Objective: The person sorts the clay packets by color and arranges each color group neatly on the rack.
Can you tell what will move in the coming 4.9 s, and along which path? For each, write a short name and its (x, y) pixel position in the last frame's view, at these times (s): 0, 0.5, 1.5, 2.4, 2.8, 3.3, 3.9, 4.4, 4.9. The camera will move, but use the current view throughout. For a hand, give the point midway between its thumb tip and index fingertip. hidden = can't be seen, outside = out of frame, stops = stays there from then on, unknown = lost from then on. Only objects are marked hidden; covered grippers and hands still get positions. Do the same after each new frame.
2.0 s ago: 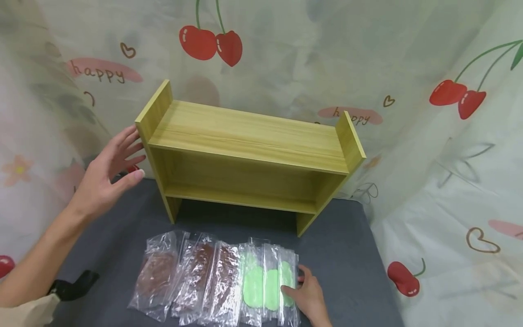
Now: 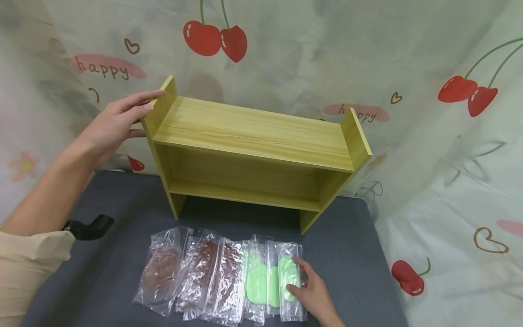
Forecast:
green clay packet: (289, 281) (289, 272) (265, 249) (246, 225) (239, 213) (230, 194) (221, 159) (210, 130) (199, 119)
right hand: (288, 268) (287, 258) (263, 236) (246, 213) (245, 199) (237, 183) (227, 151) (218, 124) (206, 114)

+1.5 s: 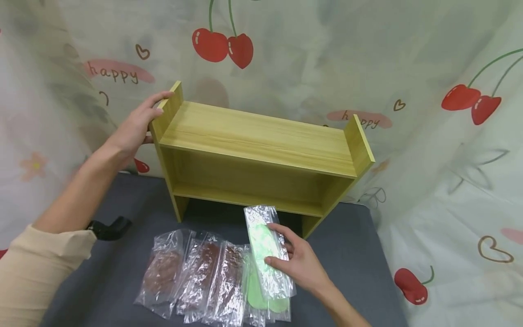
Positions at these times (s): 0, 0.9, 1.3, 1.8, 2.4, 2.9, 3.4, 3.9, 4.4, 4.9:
green clay packet: (268, 252) (250, 227) (243, 215) (235, 196) (226, 162) (217, 133) (205, 123) (201, 122) (195, 126) (194, 127)
right hand: (266, 239) (250, 215) (249, 202) (242, 186) (232, 154) (224, 127) (213, 118) (210, 118) (204, 124) (205, 124)

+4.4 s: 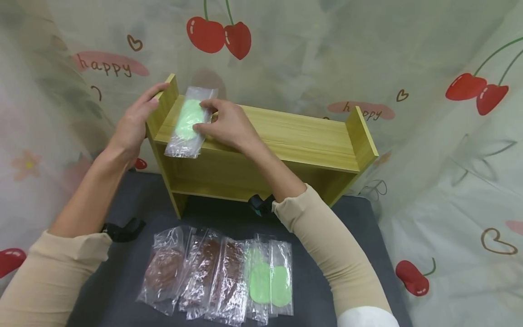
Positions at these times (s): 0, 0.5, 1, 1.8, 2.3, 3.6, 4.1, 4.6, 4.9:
right hand: (201, 119) (202, 118) (211, 117) (237, 132) (256, 153) (287, 221) (292, 237) (294, 251) (296, 256)

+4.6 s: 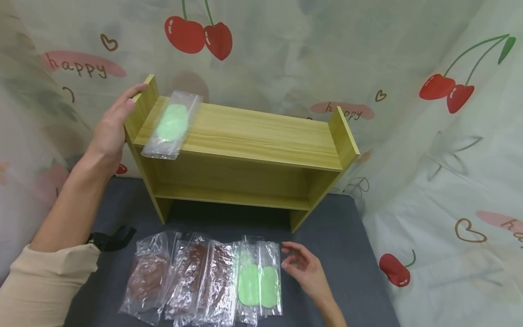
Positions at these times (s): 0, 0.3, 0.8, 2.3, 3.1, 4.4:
green clay packet: (269, 280) (269, 280) (269, 280) (268, 278) (269, 274) (266, 251)
right hand: (282, 251) (283, 256) (285, 262) (267, 275) (267, 274) (269, 255)

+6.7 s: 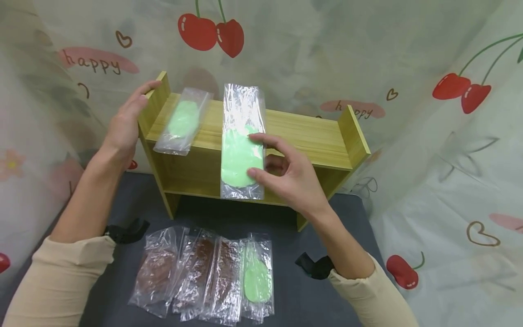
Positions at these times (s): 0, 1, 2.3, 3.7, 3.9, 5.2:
green clay packet: (243, 144) (235, 113) (231, 122) stops
right hand: (251, 157) (240, 121) (234, 129) (261, 154) (264, 165) (277, 228)

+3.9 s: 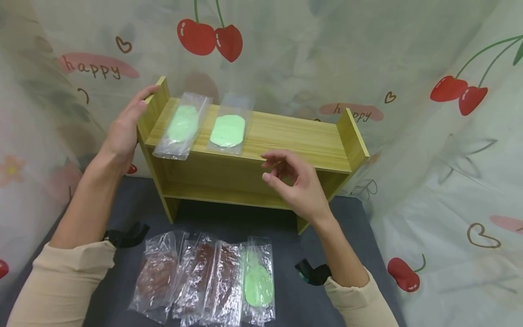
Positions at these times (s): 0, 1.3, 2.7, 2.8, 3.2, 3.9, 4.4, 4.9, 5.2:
right hand: (264, 168) (277, 231) (273, 268) (273, 269) (270, 276) (258, 279) (257, 279) (261, 278) (262, 273)

